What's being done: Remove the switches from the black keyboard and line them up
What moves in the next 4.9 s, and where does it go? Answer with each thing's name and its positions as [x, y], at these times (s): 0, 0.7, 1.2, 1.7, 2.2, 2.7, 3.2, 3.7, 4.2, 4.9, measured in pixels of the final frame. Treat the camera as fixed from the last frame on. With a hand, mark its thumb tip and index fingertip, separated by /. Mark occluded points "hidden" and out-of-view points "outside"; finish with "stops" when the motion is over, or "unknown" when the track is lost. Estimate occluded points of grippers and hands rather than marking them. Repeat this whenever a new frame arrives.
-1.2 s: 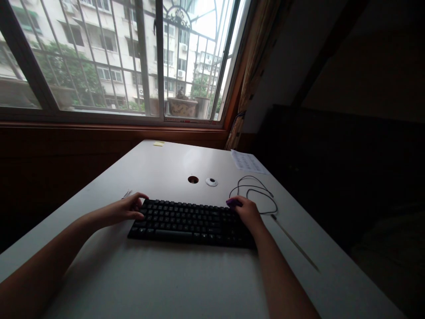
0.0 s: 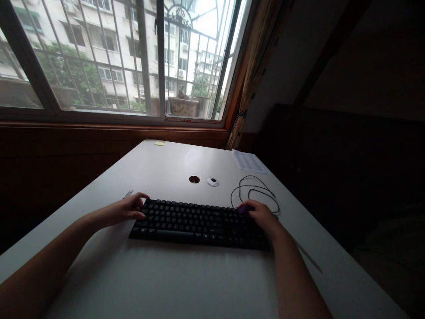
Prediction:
purple switch puller: [244, 208] [243, 209] [242, 211] [255, 209] [255, 209] [231, 200] [191, 205] [150, 203] [152, 202] [151, 200]
right hand: [247, 213]/[239, 208] [244, 211]/[236, 210] [245, 215]/[236, 209] [260, 212]/[254, 208] [258, 210]/[252, 207] [234, 202]/[230, 198] [197, 206]/[189, 203] [155, 204]/[146, 200] [156, 203]/[149, 200] [156, 201]/[151, 197]

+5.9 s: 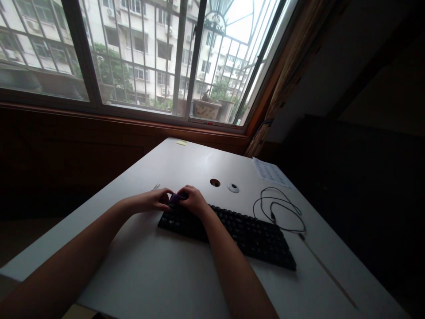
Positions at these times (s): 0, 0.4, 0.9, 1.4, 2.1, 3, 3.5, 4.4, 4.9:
purple switch puller: [177, 198] [181, 192] [184, 199] [186, 200] [189, 196] [196, 195] [198, 196] [195, 203] [203, 198]
right hand: [180, 201]/[177, 197] [181, 194]/[181, 190] [187, 202]/[182, 198] [188, 202]/[184, 199] [189, 199]/[187, 196] [194, 200]/[193, 197] [197, 199]/[196, 198] [197, 206]/[193, 203] [203, 202]/[201, 200]

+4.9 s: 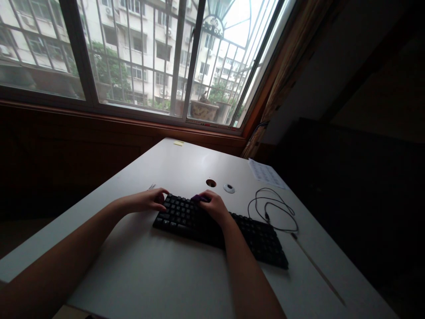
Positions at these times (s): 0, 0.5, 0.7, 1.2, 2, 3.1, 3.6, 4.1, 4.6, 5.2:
purple switch puller: [199, 198] [195, 203] [194, 202] [195, 204] [199, 202] [203, 202] [208, 201] [206, 205] [209, 206] [209, 206]
right hand: [199, 202]/[197, 200] [196, 207]/[193, 205] [197, 205]/[193, 203] [196, 208]/[193, 205] [200, 207]/[198, 204] [205, 205]/[201, 202] [209, 206]/[205, 203] [207, 208]/[202, 205] [210, 210]/[207, 208] [213, 209]/[210, 207]

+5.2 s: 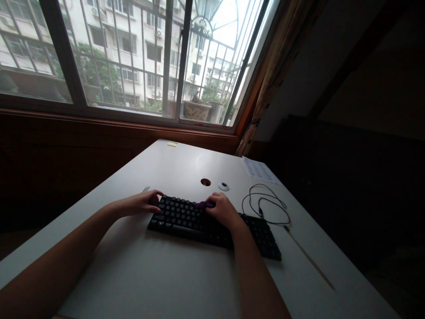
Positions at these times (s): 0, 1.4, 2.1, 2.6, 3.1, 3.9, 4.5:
purple switch puller: [204, 205] [209, 204] [213, 206] [214, 207] [208, 211] [214, 210] [215, 206]
right hand: [208, 208]/[205, 206] [211, 209]/[208, 207] [214, 210]/[211, 207] [216, 211]/[212, 209] [212, 214]/[207, 212] [216, 213]/[211, 211] [219, 210]/[215, 208]

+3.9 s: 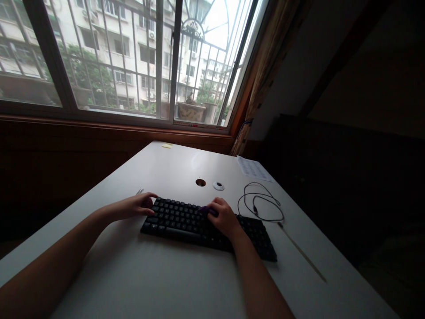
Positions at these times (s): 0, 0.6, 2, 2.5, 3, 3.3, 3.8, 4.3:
purple switch puller: [209, 210] [210, 207] [222, 204] [231, 200] [228, 202] [207, 212] [211, 209] [214, 208]
right hand: [211, 214]/[206, 211] [213, 210]/[210, 208] [223, 206]/[221, 205] [228, 203]/[228, 203] [225, 204]/[224, 204] [209, 214]/[204, 212] [213, 212]/[210, 211] [214, 211]/[212, 210]

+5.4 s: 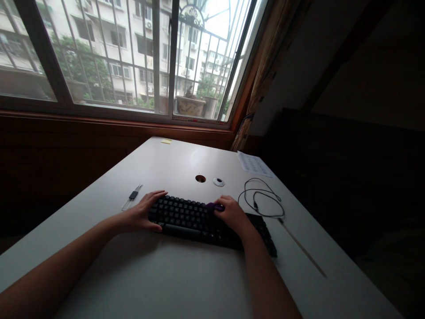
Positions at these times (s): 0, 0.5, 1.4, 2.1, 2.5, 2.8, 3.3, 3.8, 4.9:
purple switch puller: [214, 207] [220, 205] [232, 207] [237, 211] [232, 213] [241, 211] [239, 207] [240, 208] [255, 206]
right hand: [217, 210]/[215, 209] [223, 210]/[221, 209] [236, 210]/[234, 211] [241, 214]/[237, 214] [237, 214]/[231, 213] [241, 212]/[236, 209] [241, 209]/[237, 207] [243, 210]/[240, 208] [254, 210]/[253, 207]

